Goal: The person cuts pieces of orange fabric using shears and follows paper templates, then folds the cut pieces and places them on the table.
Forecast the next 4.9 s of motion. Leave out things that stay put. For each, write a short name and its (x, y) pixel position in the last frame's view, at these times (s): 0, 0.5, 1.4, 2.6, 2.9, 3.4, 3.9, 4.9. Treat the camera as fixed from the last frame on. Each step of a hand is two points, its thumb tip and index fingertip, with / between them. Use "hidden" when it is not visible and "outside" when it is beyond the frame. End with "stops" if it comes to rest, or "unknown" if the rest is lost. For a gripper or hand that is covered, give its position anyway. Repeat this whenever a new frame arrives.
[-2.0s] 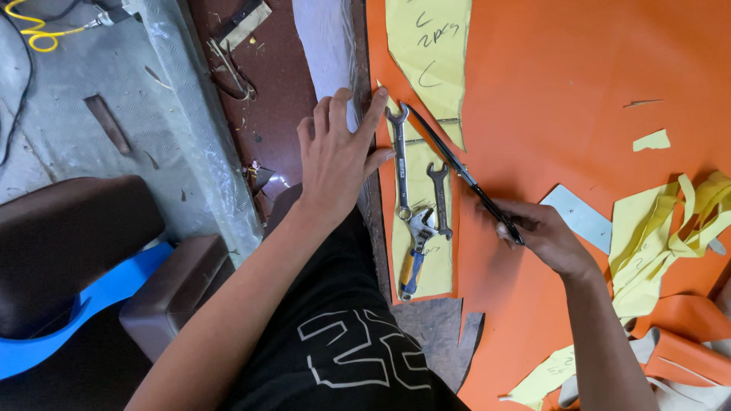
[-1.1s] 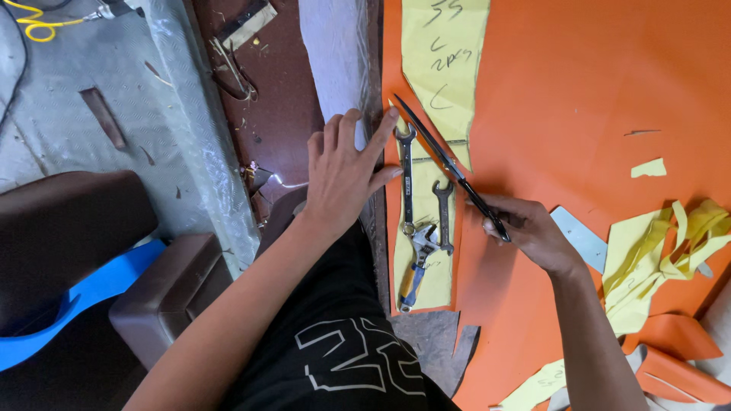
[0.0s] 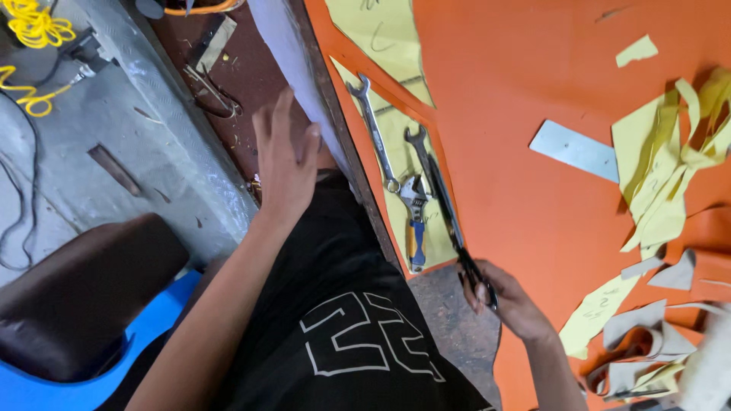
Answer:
black tailor's shears: (453, 228) (425, 334) (378, 246) (369, 230) (366, 227) (363, 223) (364, 219) (370, 191)
thin orange fabric strip: hidden hidden hidden (360, 171) (360, 171) (351, 171) (346, 170) (337, 145)
left hand: (319, 133)/(294, 98) (351, 237)/(347, 232) (343, 177)/(342, 171) (347, 172)/(345, 166) (348, 171)/(346, 165) (347, 170)/(344, 168) (343, 166)/(340, 165) (341, 168)/(340, 169)
right hand: (474, 283)/(459, 275) (458, 385)/(436, 352) (391, 293)/(380, 276) (378, 284)/(368, 265) (373, 277)/(363, 260) (374, 274)/(364, 257) (379, 272)/(368, 254) (394, 243)/(383, 223)

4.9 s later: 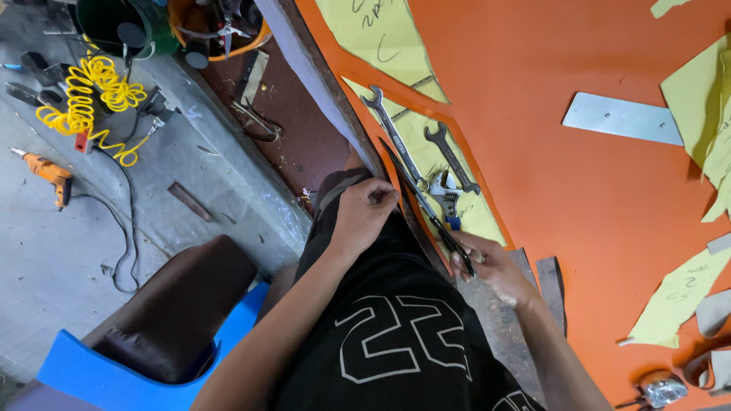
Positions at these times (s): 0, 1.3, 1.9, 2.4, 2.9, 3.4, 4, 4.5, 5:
black tailor's shears: (426, 208) (414, 182) (409, 173) (406, 167) (401, 191) (556, 205) (636, 220) (685, 255) (685, 255)
long silver combination wrench: (395, 137) (395, 137) (395, 137) (395, 137) (395, 137) (395, 137) (480, 113) (572, 91) (593, 61)
adjustable wrench with blue and yellow handle: (450, 211) (450, 211) (450, 211) (450, 211) (450, 211) (450, 211) (450, 211) (505, 188) (557, 194)
thin orange fabric strip: (389, 171) (386, 174) (386, 177) (387, 181) (358, 188) hidden hidden hidden hidden
left hand: (396, 192)/(395, 192) (394, 206)/(393, 206) (392, 212)/(391, 211) (393, 216)/(392, 213) (350, 197)/(350, 194) (313, 126)/(311, 123) (442, 101)/(448, 99) (523, 74)/(521, 68) (549, 43)/(564, 36)
right hand: (456, 257)/(443, 237) (450, 235)/(432, 213) (440, 222)/(422, 202) (427, 213)/(417, 199) (431, 230)/(419, 207) (528, 261)/(529, 238) (544, 252)/(573, 238) (480, 206)/(498, 197) (512, 214)/(524, 207)

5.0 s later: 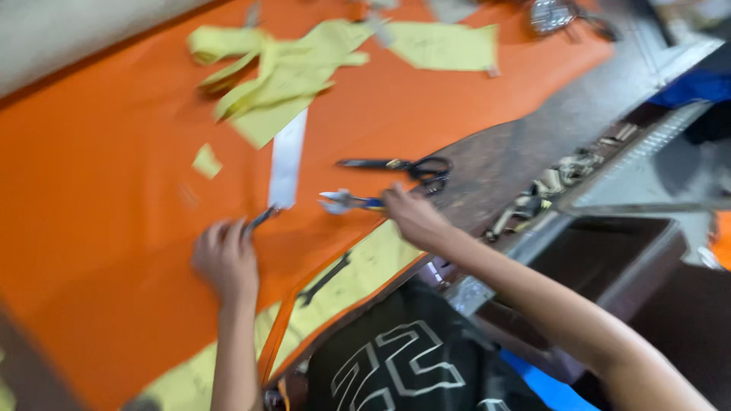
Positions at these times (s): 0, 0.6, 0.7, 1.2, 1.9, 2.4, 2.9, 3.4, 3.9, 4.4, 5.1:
black tailor's shears: (396, 166) (396, 166) (396, 166) (409, 155) (402, 127) (378, 144) stops
long silver combination wrench: (254, 224) (189, 209) stops
dark open-ended wrench: (324, 279) (380, 244) (377, 256) (336, 173) (306, 172) stops
adjustable wrench with blue and yellow handle: (365, 204) (317, 136) stops
yellow paper template: (348, 276) (348, 276) (348, 276) (348, 276) (348, 276) (336, 261) (382, 132) (305, 172) (260, 188) stops
pointed orange fabric panel: (337, 257) (337, 257) (337, 257) (337, 257) (337, 257) (346, 234) (446, 73) (446, 73) (355, 121) (327, 136) (327, 136)
small white chalk stick: (492, 72) (492, 72) (492, 72) (492, 72) (492, 72) (492, 72) (492, 72) (500, 62) (421, 171) (398, 189) (401, 176)
left hand: (249, 232)/(245, 223) (367, 257)/(370, 240) (366, 258)/(369, 241) (318, 180)/(321, 163) (294, 299)/(266, 324) (308, 285)/(274, 288) (346, 145)/(320, 118) (358, 216)/(334, 197) (380, 195)/(376, 167) (379, 208)/(373, 168) (379, 211)/(370, 167)
right hand: (395, 214)/(389, 201) (416, 188)/(414, 169) (427, 199)/(423, 182) (407, 170)/(410, 139) (387, 168)/(382, 146) (399, 242)/(396, 234) (441, 190)/(436, 172) (486, 71)/(496, 69) (408, 181)/(403, 174) (386, 195)/(383, 192) (393, 184)/(389, 181)

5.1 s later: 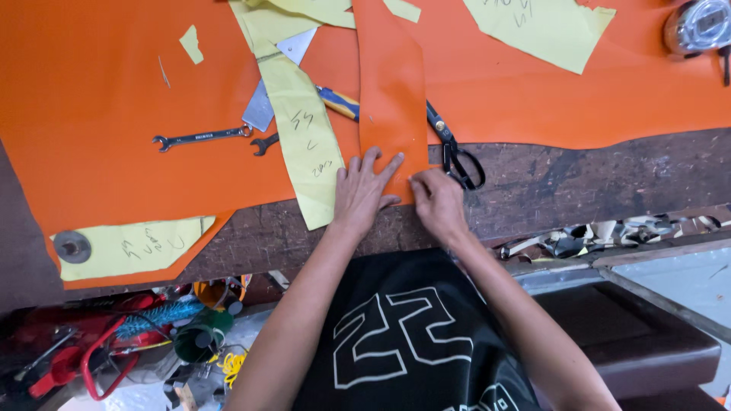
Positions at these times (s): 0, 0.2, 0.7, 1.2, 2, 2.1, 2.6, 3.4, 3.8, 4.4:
small white chalk stick: (411, 179) (422, 181) (423, 213) (407, 218) (387, 210) (386, 220) (381, 217) (371, 202) (377, 208) (387, 216)
left hand: (394, 202)/(400, 154) (394, 205)/(402, 158) (390, 210)/(403, 160) (387, 218)/(394, 167) (380, 215)/(389, 165) stops
right hand: (416, 181)/(414, 176) (426, 195)/(405, 167) (410, 220)/(399, 192) (398, 224)/(395, 195) (397, 216)/(384, 187) (396, 224)/(383, 194) (397, 210)/(394, 193) (387, 201)/(387, 197) (400, 196)/(401, 198) (405, 211)/(405, 204)

